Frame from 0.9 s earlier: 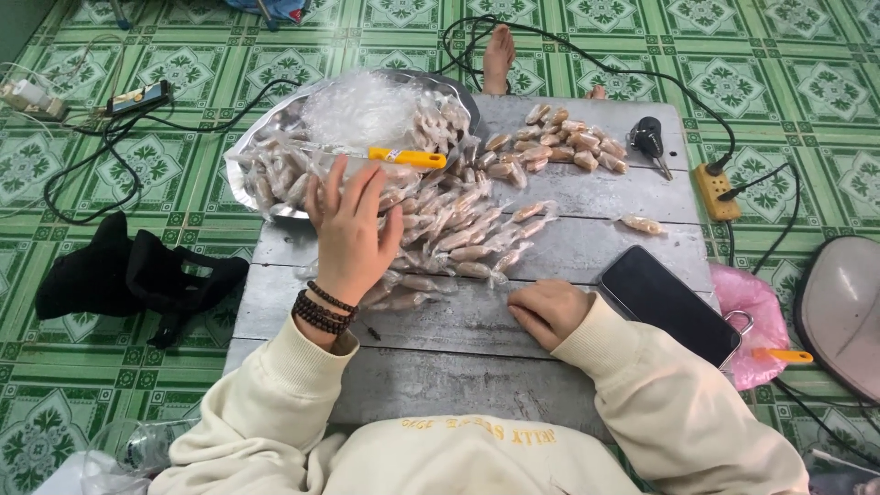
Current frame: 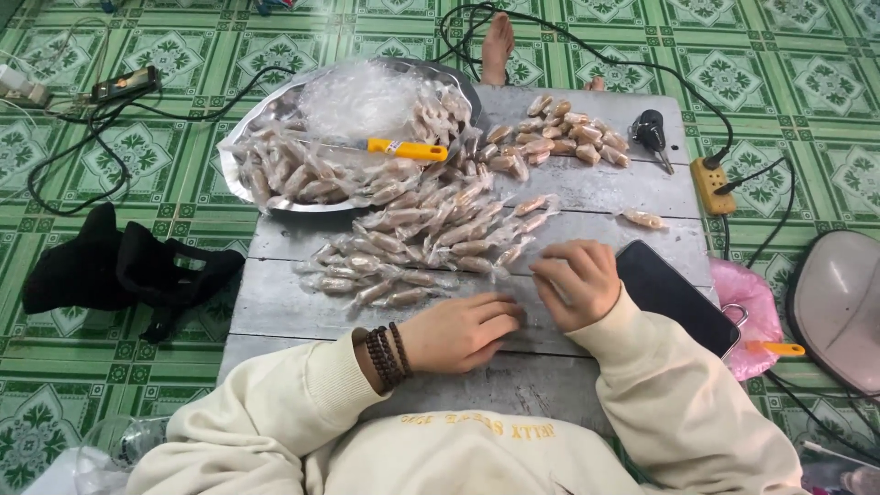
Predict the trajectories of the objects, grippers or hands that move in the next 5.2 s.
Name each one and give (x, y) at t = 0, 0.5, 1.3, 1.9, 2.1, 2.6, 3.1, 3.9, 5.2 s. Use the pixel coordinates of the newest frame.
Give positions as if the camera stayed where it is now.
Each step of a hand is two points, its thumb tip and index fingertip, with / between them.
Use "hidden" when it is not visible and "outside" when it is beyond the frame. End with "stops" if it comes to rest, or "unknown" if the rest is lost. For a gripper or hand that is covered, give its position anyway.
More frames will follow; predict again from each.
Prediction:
clear plastic wrapper: (520, 292) (529, 297) (535, 307) (525, 312) (525, 313) (524, 310) (525, 310) (526, 305) (510, 300)
left hand: (498, 345)/(516, 323) (501, 348)/(517, 317) (502, 352)/(513, 315) (500, 351)/(507, 315) (499, 351)/(508, 316) (498, 351)/(510, 317) (498, 353)/(510, 320) (495, 350)/(505, 319) (493, 329)/(503, 291)
right hand: (540, 277)/(535, 264) (538, 283)/(527, 266) (516, 202)/(519, 194) (475, 178)/(469, 155) (476, 178)/(461, 149) (482, 201)/(462, 157) (482, 190)/(454, 154) (494, 186)/(495, 166) (520, 303)/(520, 284)

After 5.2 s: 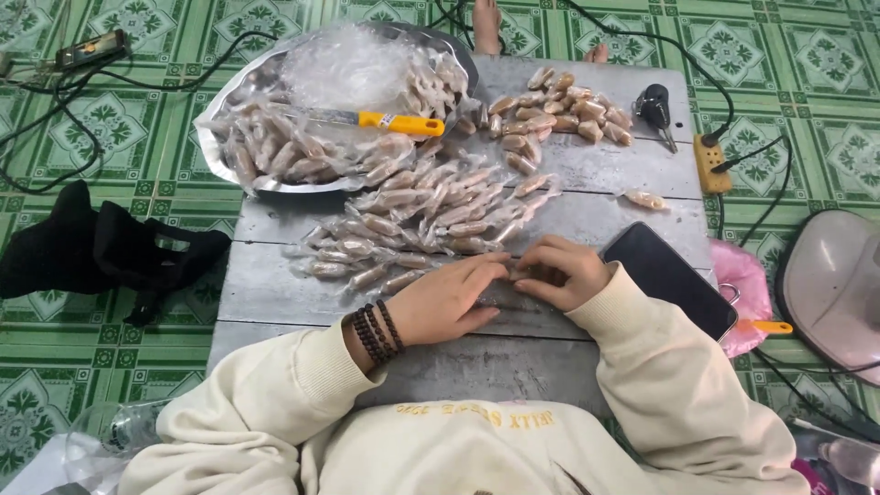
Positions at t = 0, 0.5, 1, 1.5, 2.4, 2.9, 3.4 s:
left hand: (493, 315)/(504, 276) (492, 295)/(495, 281) (482, 279)/(499, 265) (494, 289)/(503, 263) (494, 289)/(505, 269) (486, 285)/(486, 268) (496, 285)/(504, 271)
right hand: (521, 287)/(522, 268) (525, 310)/(519, 269) (523, 283)/(516, 271) (523, 276)/(521, 268) (527, 270)/(524, 256) (518, 286)/(519, 272) (520, 285)/(519, 271)

